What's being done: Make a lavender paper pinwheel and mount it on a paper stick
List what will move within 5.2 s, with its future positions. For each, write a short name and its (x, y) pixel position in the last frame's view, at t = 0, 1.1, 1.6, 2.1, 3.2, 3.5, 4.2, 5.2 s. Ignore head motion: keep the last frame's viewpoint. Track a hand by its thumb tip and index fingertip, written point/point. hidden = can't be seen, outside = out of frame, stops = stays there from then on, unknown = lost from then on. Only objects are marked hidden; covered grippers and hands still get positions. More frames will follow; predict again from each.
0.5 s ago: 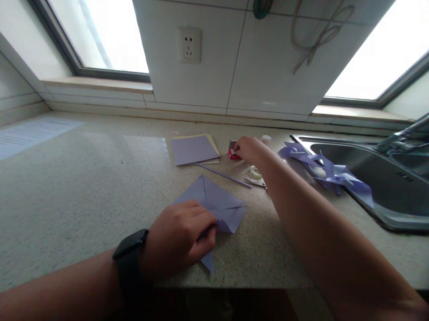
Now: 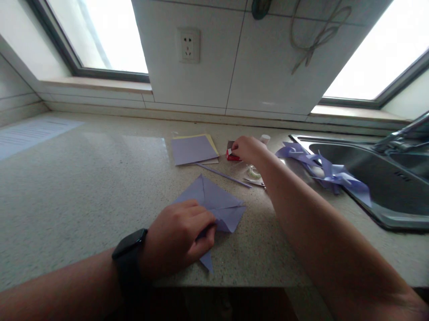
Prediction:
small metal thumbtack: hidden hidden hidden hidden (227, 179) (224, 186) (227, 185) (219, 198)
left hand: (213, 229)/(210, 235) (212, 228)/(210, 234) (213, 228)/(209, 235) (213, 229)/(208, 237) (211, 214)/(200, 227) (211, 213)/(201, 226) (210, 215)/(204, 227) (208, 212)/(209, 220)
right hand: (232, 155)/(235, 150) (235, 151)/(239, 158) (235, 149)/(238, 156) (235, 148)/(237, 154) (227, 184)/(230, 179) (224, 190)/(226, 185) (225, 191)/(230, 183) (224, 199)/(223, 196)

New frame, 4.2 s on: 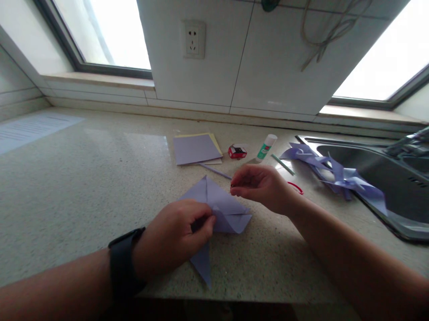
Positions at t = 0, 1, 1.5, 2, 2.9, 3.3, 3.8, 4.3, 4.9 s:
small metal thumbtack: (231, 188) (223, 203) (220, 210) (214, 208) (215, 209) (211, 207) (212, 208) (215, 213) (214, 213)
left hand: (213, 220)/(206, 233) (211, 216)/(212, 226) (211, 213)/(215, 210) (208, 216)/(215, 217) (207, 215)/(211, 213) (205, 212)/(208, 213) (206, 213)/(208, 215) (206, 217)/(210, 218) (206, 218)/(210, 218)
right hand: (230, 194)/(235, 186) (228, 203)/(227, 200) (224, 209)/(222, 212) (219, 213)/(219, 214) (216, 216)/(219, 213) (245, 186)/(242, 183) (246, 209)/(244, 212) (240, 207)/(237, 206) (232, 202)/(226, 194)

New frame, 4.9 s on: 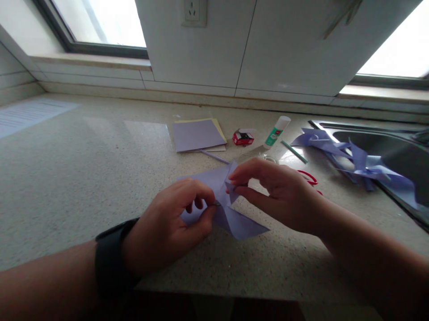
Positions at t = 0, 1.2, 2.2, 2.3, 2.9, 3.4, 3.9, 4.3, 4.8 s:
lavender paper pinwheel: (220, 198) (222, 196) (219, 195) (219, 194) (217, 190) (211, 197) (210, 195) (214, 190) (216, 191)
small metal thumbtack: (217, 203) (220, 202) (220, 203) (221, 204) (221, 202) (231, 207) (233, 201) (231, 197) (227, 206)
left hand: (207, 209)/(211, 209) (211, 208)/(215, 209) (211, 205)/(215, 206) (211, 205)/(215, 205) (212, 205)/(218, 206) (195, 168)/(194, 152) (198, 172)/(202, 166) (199, 181)/(211, 171) (211, 187)/(217, 174)
right hand: (237, 191)/(231, 182) (234, 203)/(231, 201) (226, 210)/(227, 200) (225, 208)/(227, 201) (229, 204)/(229, 201) (239, 205)/(238, 204) (241, 201)/(239, 200) (240, 199)/(240, 201) (236, 206)/(236, 210)

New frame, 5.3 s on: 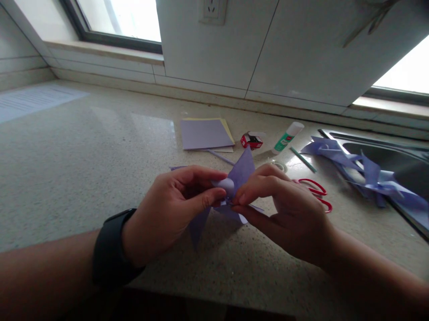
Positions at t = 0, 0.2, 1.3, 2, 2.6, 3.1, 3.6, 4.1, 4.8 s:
lavender paper pinwheel: (225, 193) (226, 194) (228, 192) (230, 168) (226, 168) (225, 168) (233, 179) (229, 184) (227, 185)
left hand: (228, 195)/(230, 176) (230, 196)/(232, 180) (231, 204)/(231, 185) (203, 164)/(189, 145) (201, 164)/(193, 147) (193, 159)/(192, 159) (206, 184)/(232, 181) (219, 196)/(229, 182) (206, 182)/(231, 169)
right hand: (239, 207)/(243, 208) (239, 206)/(245, 209) (238, 202)/(242, 194) (259, 169)/(275, 164) (259, 165)/(271, 161) (265, 167)/(277, 160) (271, 175)/(284, 163) (266, 184)/(278, 172) (262, 185)/(274, 174)

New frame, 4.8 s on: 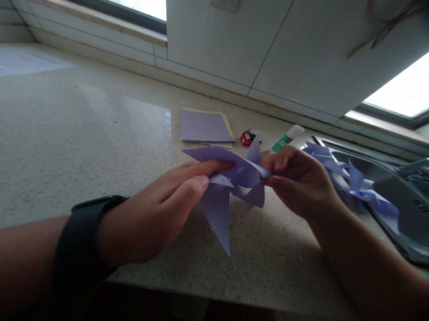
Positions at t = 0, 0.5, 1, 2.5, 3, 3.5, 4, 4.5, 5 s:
lavender paper pinwheel: (230, 180) (234, 173) (230, 179) (231, 176) (237, 168) (235, 168) (233, 174) (229, 171) (226, 172)
left hand: (209, 174)/(235, 163) (228, 181)/(236, 162) (224, 187)/(223, 184) (221, 166)/(227, 199) (225, 164)/(229, 167) (230, 179)/(232, 188) (233, 183)/(231, 193) (228, 183)/(222, 180) (229, 182)/(223, 181)
right hand: (265, 182)/(279, 172) (268, 178)/(279, 169) (261, 186)/(274, 175) (265, 180)/(279, 170) (268, 174)/(285, 167) (267, 181)/(284, 173) (265, 188)/(282, 180) (255, 192)/(272, 185) (249, 197)/(266, 189)

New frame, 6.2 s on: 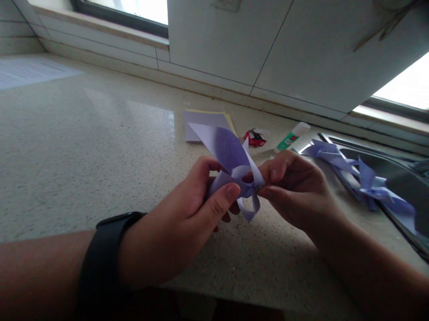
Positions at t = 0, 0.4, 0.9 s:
left hand: (239, 182)/(238, 180) (232, 177)/(232, 177) (241, 188)/(233, 171)

